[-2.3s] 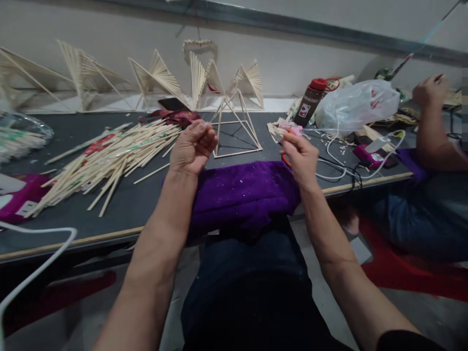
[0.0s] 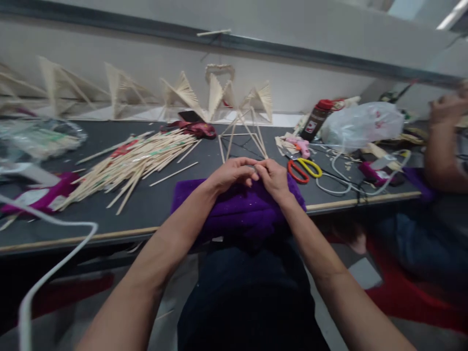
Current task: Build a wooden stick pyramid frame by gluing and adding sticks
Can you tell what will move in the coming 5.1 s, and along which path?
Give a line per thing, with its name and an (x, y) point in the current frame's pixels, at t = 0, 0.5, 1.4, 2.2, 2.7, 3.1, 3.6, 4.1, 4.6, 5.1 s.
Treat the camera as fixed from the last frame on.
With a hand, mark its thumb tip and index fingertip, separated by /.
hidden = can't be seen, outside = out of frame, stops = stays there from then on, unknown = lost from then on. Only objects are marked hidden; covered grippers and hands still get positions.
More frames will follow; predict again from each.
left hand: (259, 173)/(261, 166) (260, 164)/(259, 162) (260, 165)/(253, 174) (258, 172)/(248, 172) (264, 166)/(248, 177) (259, 152)/(256, 164) (263, 177)/(265, 176) (252, 151)/(246, 165) (261, 164)/(253, 173) (263, 175)/(254, 178)
right hand: (258, 165)/(257, 170) (270, 156)/(266, 160) (254, 166)/(248, 148) (255, 172)/(249, 161) (248, 172)/(244, 169) (276, 159)/(274, 165) (263, 166)/(263, 174) (257, 180)/(256, 182) (255, 180)/(256, 179) (255, 171)/(255, 173)

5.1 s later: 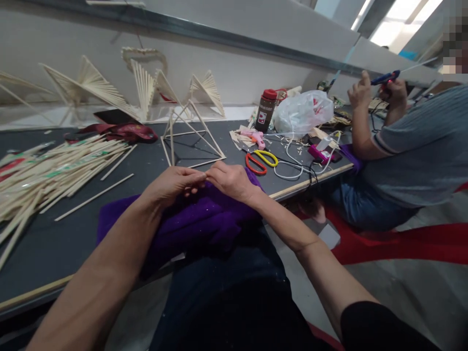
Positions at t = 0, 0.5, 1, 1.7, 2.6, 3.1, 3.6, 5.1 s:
left hand: (212, 179)/(205, 183) (204, 173)/(201, 177) (207, 175)/(207, 178) (199, 165)/(198, 176) (201, 169)/(201, 176) (206, 176)/(201, 185) (206, 178)/(196, 185) (215, 186)/(208, 195)
right hand: (205, 176)/(208, 177) (213, 171)/(209, 164) unknown

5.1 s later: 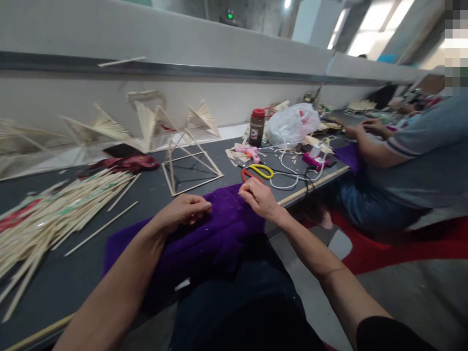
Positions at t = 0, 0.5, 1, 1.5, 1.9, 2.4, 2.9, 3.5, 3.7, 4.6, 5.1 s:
right hand: (242, 191)/(243, 196) (307, 149)/(306, 151) unknown

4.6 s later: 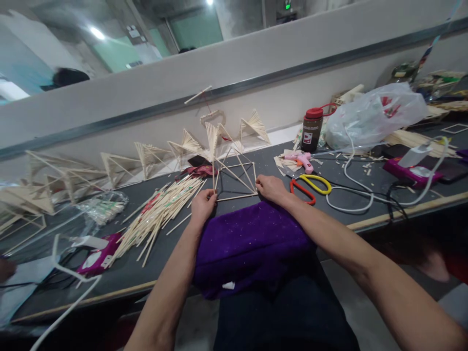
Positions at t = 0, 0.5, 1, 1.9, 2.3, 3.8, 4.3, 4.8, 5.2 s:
open wooden stick pyramid frame: (235, 175) (234, 176) (233, 176) (232, 175) (231, 177) (227, 181) (233, 176) stops
left hand: (216, 195)/(217, 193) (216, 195)/(218, 193) (216, 196)/(218, 193) (217, 196)/(219, 195) (216, 197)/(220, 195) (200, 191)/(204, 186) unknown

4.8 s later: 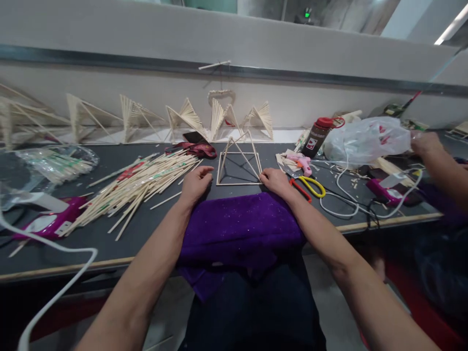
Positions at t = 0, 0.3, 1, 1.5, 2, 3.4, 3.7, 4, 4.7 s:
right hand: (261, 175)/(261, 179) (261, 175)/(261, 180) (261, 175)/(261, 179) (256, 182)/(256, 186) (248, 182)/(248, 185) (250, 184)/(250, 187) stops

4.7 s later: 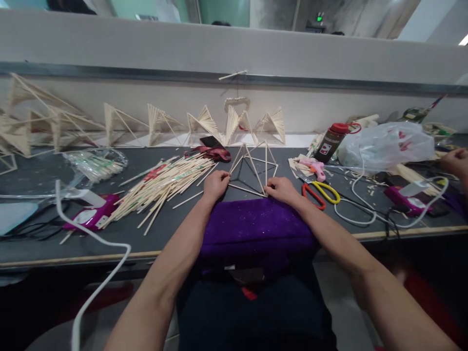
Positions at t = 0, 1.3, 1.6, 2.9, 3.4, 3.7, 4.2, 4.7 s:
left hand: (228, 178)/(230, 177) (228, 178)/(229, 176) (228, 178)/(229, 176) (227, 169)/(228, 168) (225, 170)/(226, 166) (234, 145)/(231, 134) (242, 142)/(247, 139) (243, 141)/(244, 133)
right hand: (266, 188)/(267, 192) (272, 176)/(268, 171) (263, 178)/(258, 170) (275, 160)/(271, 154) (276, 166)/(273, 158) (274, 165)/(272, 159) stops

